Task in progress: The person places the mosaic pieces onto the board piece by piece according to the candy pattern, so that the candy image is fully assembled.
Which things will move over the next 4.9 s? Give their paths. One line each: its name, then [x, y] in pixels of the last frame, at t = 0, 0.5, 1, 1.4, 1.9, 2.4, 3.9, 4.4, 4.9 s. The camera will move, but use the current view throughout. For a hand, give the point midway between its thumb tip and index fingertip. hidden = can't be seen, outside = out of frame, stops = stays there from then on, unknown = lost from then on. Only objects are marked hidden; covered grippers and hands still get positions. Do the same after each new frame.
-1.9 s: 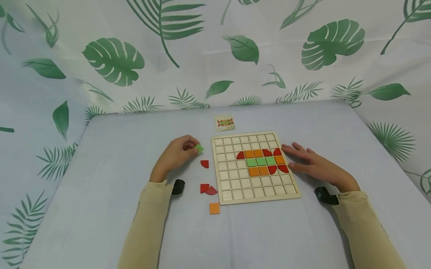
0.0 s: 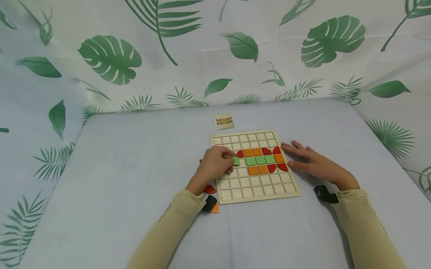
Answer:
left hand: [241, 159] [245, 159] [245, 155] [240, 148] [224, 138] [220, 137] [208, 168] [212, 164] [212, 165]

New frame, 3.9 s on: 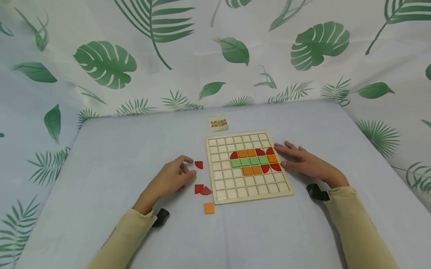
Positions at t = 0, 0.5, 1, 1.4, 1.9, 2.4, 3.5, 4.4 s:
red quarter-circle tile: [199, 164] [199, 164] [199, 163] [196, 161] [206, 157] [226, 164] [239, 171] [238, 171]
left hand: [203, 169] [207, 165] [207, 166] [203, 161] [212, 156] [230, 162] [239, 169] [240, 163]

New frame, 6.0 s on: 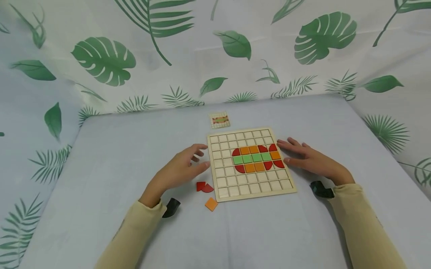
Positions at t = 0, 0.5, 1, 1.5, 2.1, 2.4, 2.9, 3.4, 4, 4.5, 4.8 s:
red quarter-circle tile: [200, 186] [200, 184] [199, 180] [202, 169] [201, 159] [204, 144] [218, 145] [224, 151] [226, 153] stops
left hand: [216, 156] [207, 185] [205, 182] [207, 172] [208, 157] [211, 143] [225, 143] [229, 149] [231, 151] stops

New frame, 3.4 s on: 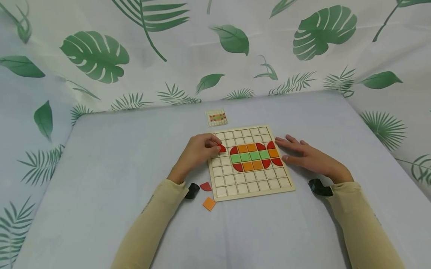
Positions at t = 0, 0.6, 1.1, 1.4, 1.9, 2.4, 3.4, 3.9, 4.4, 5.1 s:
orange square tile: [209, 204] [209, 204] [209, 204] [209, 204] [209, 204] [209, 204] [206, 202] [209, 183] [197, 137] [209, 137]
left hand: [227, 147] [229, 150] [229, 151] [228, 151] [229, 149] [217, 174] [214, 203] [216, 182] [203, 135] [214, 135]

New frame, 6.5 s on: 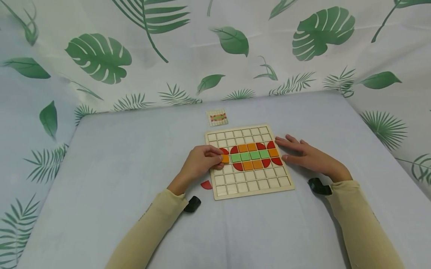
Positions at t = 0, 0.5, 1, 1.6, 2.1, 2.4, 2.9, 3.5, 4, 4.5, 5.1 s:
red quarter-circle tile: [207, 185] [207, 185] [207, 185] [207, 185] [207, 185] [207, 185] [207, 185] [205, 172] [202, 169] [199, 165] [210, 157]
left hand: [230, 157] [231, 157] [232, 156] [231, 157] [231, 156] [230, 153] [218, 167] [213, 175] [211, 170] [207, 162] [218, 156]

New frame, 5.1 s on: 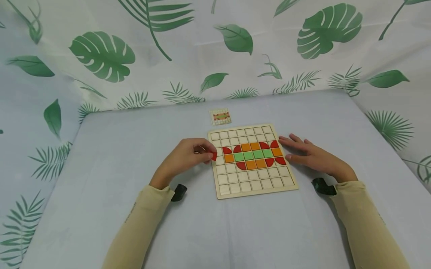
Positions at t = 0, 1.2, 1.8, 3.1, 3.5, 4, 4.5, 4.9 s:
red quarter-circle tile: [213, 156] [222, 158] [225, 160] [228, 164] [231, 167] stops
left hand: [221, 155] [229, 156] [232, 156] [234, 162] [236, 164] [235, 165] [235, 166] [236, 169]

